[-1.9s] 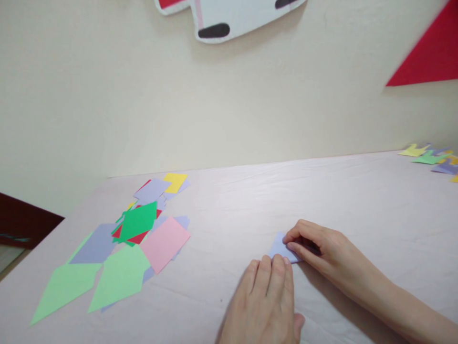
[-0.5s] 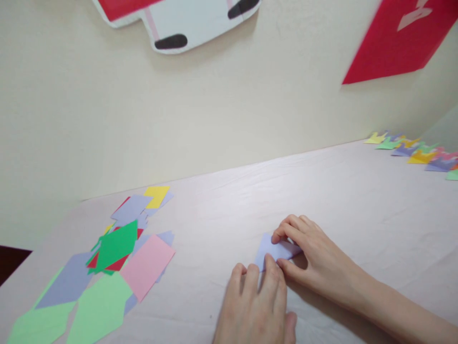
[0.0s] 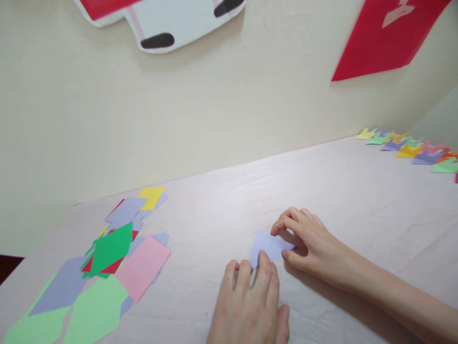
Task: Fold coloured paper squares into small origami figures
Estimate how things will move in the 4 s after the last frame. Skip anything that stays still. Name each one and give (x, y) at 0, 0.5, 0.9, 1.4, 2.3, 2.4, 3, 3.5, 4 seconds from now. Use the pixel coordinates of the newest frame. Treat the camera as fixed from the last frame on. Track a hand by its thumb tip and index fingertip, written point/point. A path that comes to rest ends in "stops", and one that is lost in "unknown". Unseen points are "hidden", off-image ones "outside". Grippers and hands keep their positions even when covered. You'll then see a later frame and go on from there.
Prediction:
lavender origami paper: (268, 247) (268, 246) (267, 249) (264, 252) (276, 273) (271, 262) (266, 257) stops
left hand: (284, 299)/(272, 263) (284, 299)/(278, 261) (266, 303)/(259, 270) (242, 303)/(237, 260) outside/(269, 271) (283, 332)/(264, 267) (277, 315)/(268, 266) (282, 318)/(274, 268) (282, 320)/(274, 269)
right hand: (292, 249)/(274, 239) (294, 243)/(286, 238) (285, 250)/(274, 241) (280, 255)/(266, 239) unknown

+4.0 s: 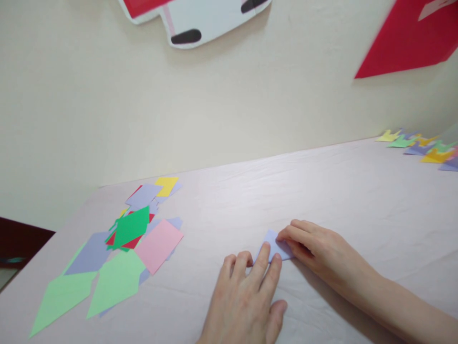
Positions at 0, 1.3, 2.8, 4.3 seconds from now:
lavender origami paper: (274, 247) (282, 247) (278, 253) (267, 260)
left hand: (286, 305)/(280, 259) (281, 298)/(279, 268) (262, 265)/(273, 243) (269, 304)/(273, 278)
right hand: (288, 240)/(281, 245) (325, 253)/(298, 235) (293, 264)/(280, 241) (265, 252)/(264, 257)

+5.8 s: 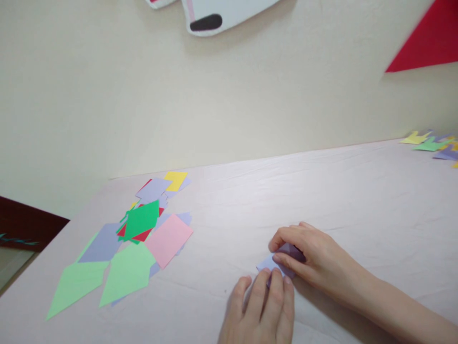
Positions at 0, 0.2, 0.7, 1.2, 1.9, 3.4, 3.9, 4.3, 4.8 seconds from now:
lavender origami paper: (279, 262) (277, 263) (280, 262) (283, 265) (287, 277) (287, 262) (276, 253) (272, 253) (272, 254)
left hand: (280, 305)/(287, 281) (282, 305)/(287, 284) (292, 314)/(285, 289) outside/(280, 299) (277, 297)/(271, 251) (303, 335)/(284, 276) outside/(292, 281) (284, 306)/(286, 271) (278, 298)/(285, 270)
right hand: (278, 254)/(276, 257) (282, 257)/(274, 256) (295, 271)/(278, 258) (312, 264)/(284, 238) (308, 279)/(291, 258) (310, 275)/(304, 282) (279, 251)/(276, 251) (275, 247)/(274, 248) (275, 244)/(275, 247)

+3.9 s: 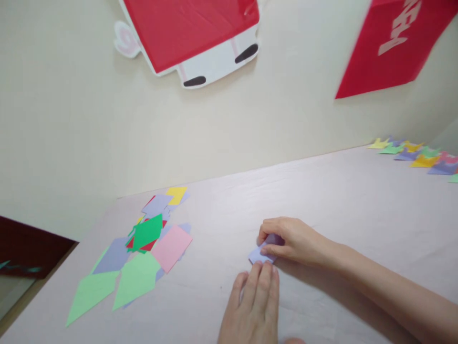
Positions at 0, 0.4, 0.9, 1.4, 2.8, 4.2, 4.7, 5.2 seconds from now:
left hand: (302, 338)/(277, 275) (268, 294)/(271, 267) (265, 291)/(271, 267) (268, 294)/(271, 267) (270, 281)/(273, 263) unknown
right hand: (265, 250)/(263, 250) (262, 247)/(262, 248) (262, 245)/(262, 248) (262, 242)/(263, 247) (271, 239)/(266, 239) (274, 257)/(269, 248) (272, 244)/(271, 251) (273, 246)/(269, 252)

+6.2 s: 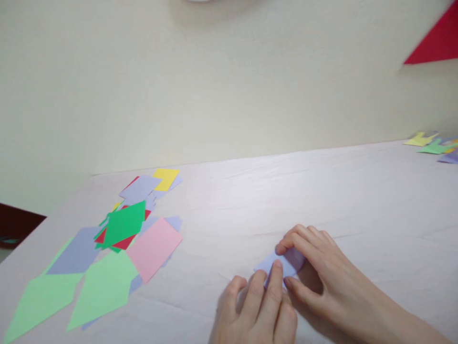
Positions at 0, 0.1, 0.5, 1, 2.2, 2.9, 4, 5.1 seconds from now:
lavender origami paper: (281, 264) (280, 263) (282, 260) (283, 266) (276, 213) (264, 220) (264, 222) (260, 222)
left hand: (277, 302)/(282, 293) (276, 305)/(280, 291) (279, 306)/(290, 279) outside/(273, 301) (273, 219)/(261, 196) (259, 214)/(262, 207) (281, 230)/(246, 189) (270, 224)/(260, 213)
right hand: (296, 274)/(283, 263) (302, 272)/(284, 260) (313, 270)/(283, 245) (313, 257)/(284, 239) (288, 218)/(288, 225) (283, 223)/(279, 202) (286, 216)/(280, 221) (283, 230)/(272, 224)

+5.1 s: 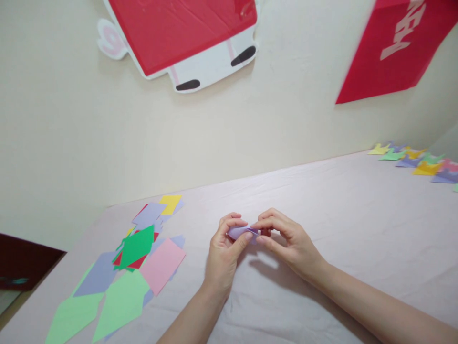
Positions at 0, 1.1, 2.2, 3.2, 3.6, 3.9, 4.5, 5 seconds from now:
lavender origami paper: (243, 232) (248, 236) (250, 236) (256, 229) (255, 232) (256, 237) (257, 241) (253, 229)
left hand: (251, 233)/(244, 225) (246, 228)/(248, 231) (245, 228)/(245, 229) (251, 236)/(254, 239) (253, 237)/(256, 241) (252, 235)/(253, 241) (252, 230)/(255, 241) (262, 235)/(255, 229)
right hand: (258, 236)/(251, 232) (257, 230)/(259, 234) (261, 228)/(265, 233) (258, 234)/(254, 231) (261, 234)/(257, 236) (258, 232)/(263, 236) (253, 239)/(261, 243) (257, 229)/(264, 234)

